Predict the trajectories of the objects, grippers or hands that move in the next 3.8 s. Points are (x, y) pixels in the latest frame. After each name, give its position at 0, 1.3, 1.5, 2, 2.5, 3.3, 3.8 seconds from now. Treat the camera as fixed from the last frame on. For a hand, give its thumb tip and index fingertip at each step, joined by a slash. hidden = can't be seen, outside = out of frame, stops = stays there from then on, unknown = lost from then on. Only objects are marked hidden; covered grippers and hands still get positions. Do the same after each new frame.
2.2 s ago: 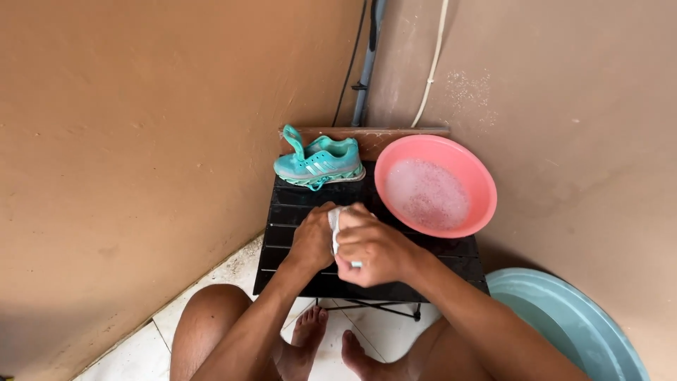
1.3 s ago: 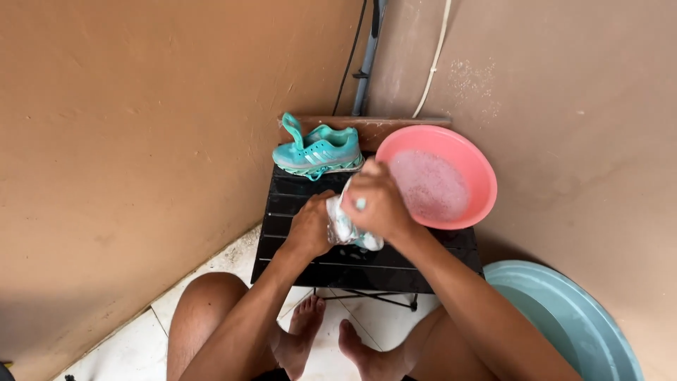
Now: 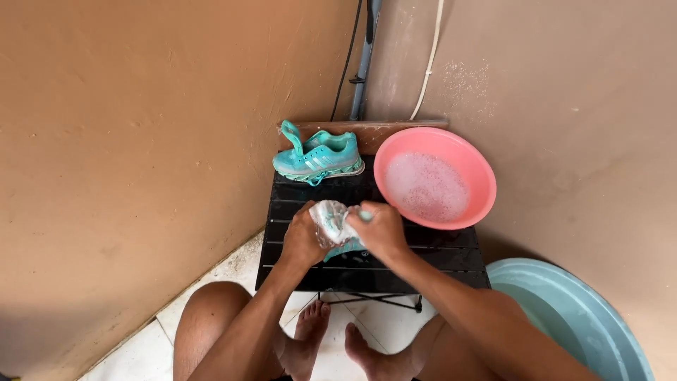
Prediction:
left hand: (339, 236)/(329, 222) (342, 239)/(329, 217) (344, 241)/(334, 217) (350, 251)/(337, 222) (343, 249)/(332, 217) (339, 241)/(333, 218) (341, 243)/(331, 216)
right hand: (350, 211)/(362, 228) (355, 205)/(364, 224) (350, 200)/(353, 223) (360, 191)/(368, 212) (350, 196)/(355, 214) (355, 202)/(362, 221) (359, 204)/(369, 223)

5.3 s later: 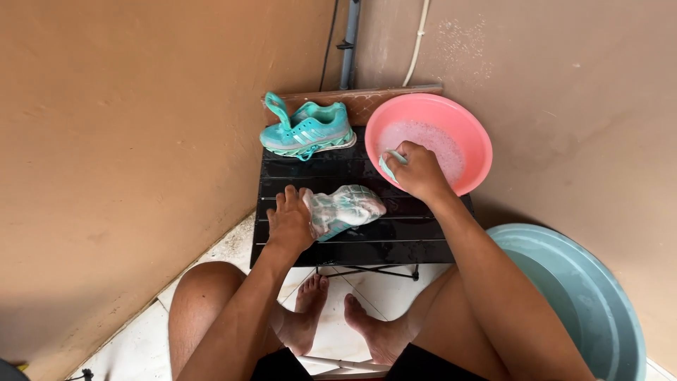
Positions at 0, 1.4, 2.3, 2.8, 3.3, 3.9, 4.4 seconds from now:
soapy turquoise sneaker: (341, 211) (341, 198) (321, 210) (323, 210) (317, 215) (318, 220) (312, 219)
small turquoise scrub brush: (390, 163) (410, 171) (335, 204) (347, 199) (340, 210) (341, 213) (327, 218)
left hand: (319, 234)/(306, 196) (348, 214)/(329, 175) (341, 230)/(329, 189) (338, 226)/(323, 192) (331, 236)/(320, 200) (330, 239)/(319, 203) (326, 236)/(322, 193)
right hand: (387, 157)/(392, 161) (403, 177)/(410, 174) (339, 176)/(347, 201) (355, 182)/(357, 205) (350, 196)/(349, 215) (351, 199)/(350, 217) (336, 196)/(337, 220)

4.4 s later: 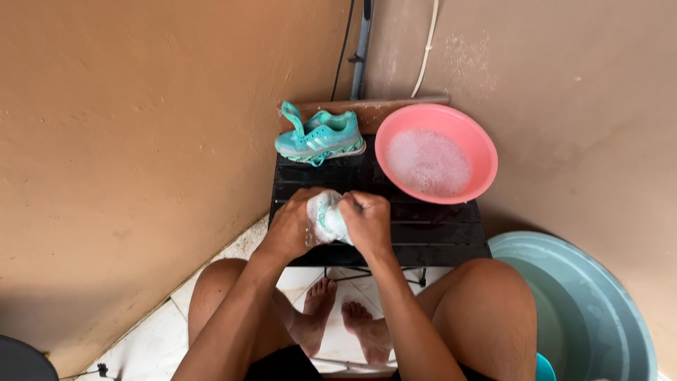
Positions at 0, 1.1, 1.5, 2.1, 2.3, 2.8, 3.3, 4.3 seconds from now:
soapy turquoise sneaker: (324, 219) (332, 219) (335, 218) (336, 217) (332, 217) (323, 207) (339, 200) (359, 199)
small turquoise scrub brush: (337, 219) (348, 216) (355, 215) (354, 213) (353, 214) (332, 197) (353, 189) (374, 186)
left hand: (337, 236)/(334, 195) (342, 230)/(336, 205) (342, 229)/(334, 202) (343, 234)/(338, 199) (338, 234)/(335, 200) (331, 216)/(332, 192) (345, 206)/(340, 173) (367, 204)/(358, 176)
right hand: (347, 199)/(347, 221) (356, 197)/(353, 214) (364, 198)/(359, 213) (364, 197)/(359, 212) (362, 198)/(356, 204) (337, 173)/(339, 191) (361, 168)/(366, 190) (384, 168)/(383, 185)

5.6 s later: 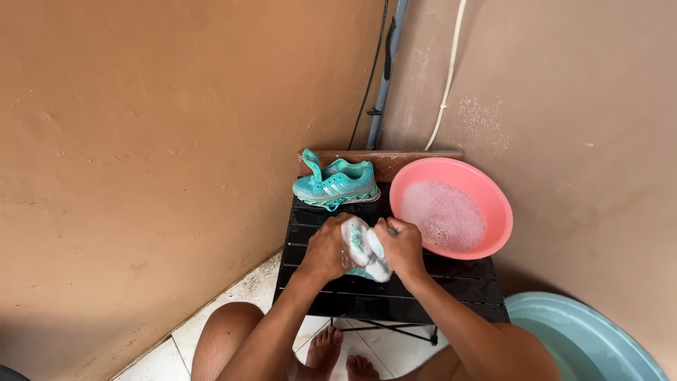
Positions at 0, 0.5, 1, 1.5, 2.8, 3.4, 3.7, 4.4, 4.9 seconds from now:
small turquoise scrub brush: (377, 241) (378, 243) (375, 240) (372, 237) (375, 236) (373, 243) (360, 270) (366, 262) (361, 264)
left hand: (369, 258)/(360, 232) (370, 260)/(362, 233) (368, 258)/(362, 230) (365, 257)/(361, 229) (367, 252)/(368, 233) (365, 253)/(363, 239) (361, 258)/(361, 239) (357, 270)/(363, 242) (356, 265)/(362, 242)
right hand: (380, 223)/(385, 245) (384, 224)/(385, 244) (376, 223)/(382, 247) (371, 223)/(378, 246) (371, 234)/(379, 246) (367, 234)/(378, 253) (354, 264)/(369, 278) (361, 261)/(377, 273) (358, 257)/(372, 271)

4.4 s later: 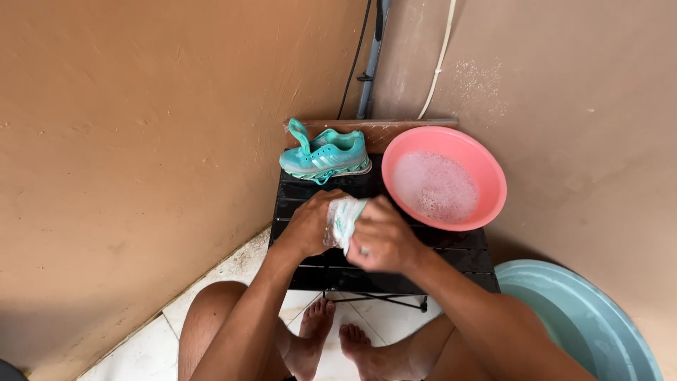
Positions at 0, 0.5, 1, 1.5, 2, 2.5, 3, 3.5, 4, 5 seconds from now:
soapy turquoise sneaker: (341, 223) (342, 220) (353, 233) (344, 222) (345, 224) (348, 226) (345, 225) (348, 228) (360, 229) (361, 231)
small turquoise scrub brush: (357, 235) (351, 238) (370, 209) (359, 242) (361, 205) (365, 209) (360, 216) (359, 212) (367, 194) (369, 218)
left hand: (348, 244)/(353, 215) (346, 239)/(352, 214) (353, 241)/(358, 218) (348, 237)/(350, 215) (347, 240)/(344, 207) (348, 233)/(348, 204) (350, 233)/(348, 205) (350, 230)/(350, 209) (356, 228)/(354, 212) (359, 236)/(358, 208)
right hand: (352, 234)/(368, 247) (348, 231)/(363, 245) (366, 203)/(380, 220) (355, 236)/(369, 248) (355, 194)/(364, 212) (358, 196)/(372, 216) (353, 209)/(369, 225) (359, 194)/(367, 215) (371, 176)/(382, 199) (367, 200)/(379, 220)

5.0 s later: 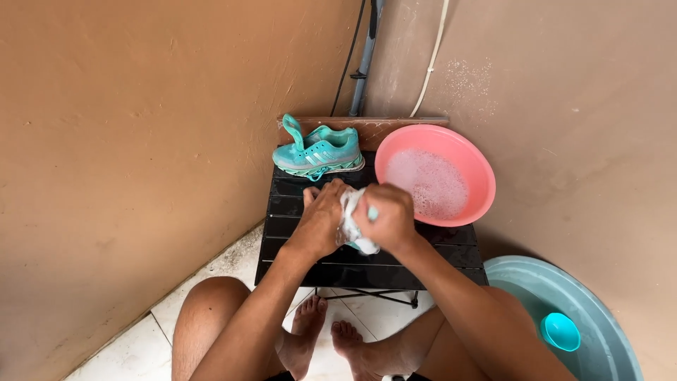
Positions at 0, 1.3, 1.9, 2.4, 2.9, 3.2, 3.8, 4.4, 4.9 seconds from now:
soapy turquoise sneaker: (355, 226) (344, 211) (347, 211) (349, 218) (344, 217) (348, 220) stops
small turquoise scrub brush: (364, 213) (345, 230) (359, 224) (362, 207) (362, 208) (358, 204) (362, 196) (367, 197) (355, 208)
left hand: (353, 231)/(352, 203) (348, 235)/(348, 209) (348, 230)/(349, 202) (349, 226)/(343, 196) (347, 226)/(339, 194) (347, 230)/(345, 200) stops
right hand: (362, 195)/(373, 215) (339, 230)/(360, 246) (355, 205)/(360, 221) (364, 192)/(373, 212) (366, 195)/(368, 215) (364, 183)/(370, 206) (362, 184)/(369, 204) (369, 185)/(377, 207) (357, 191)/(370, 210)

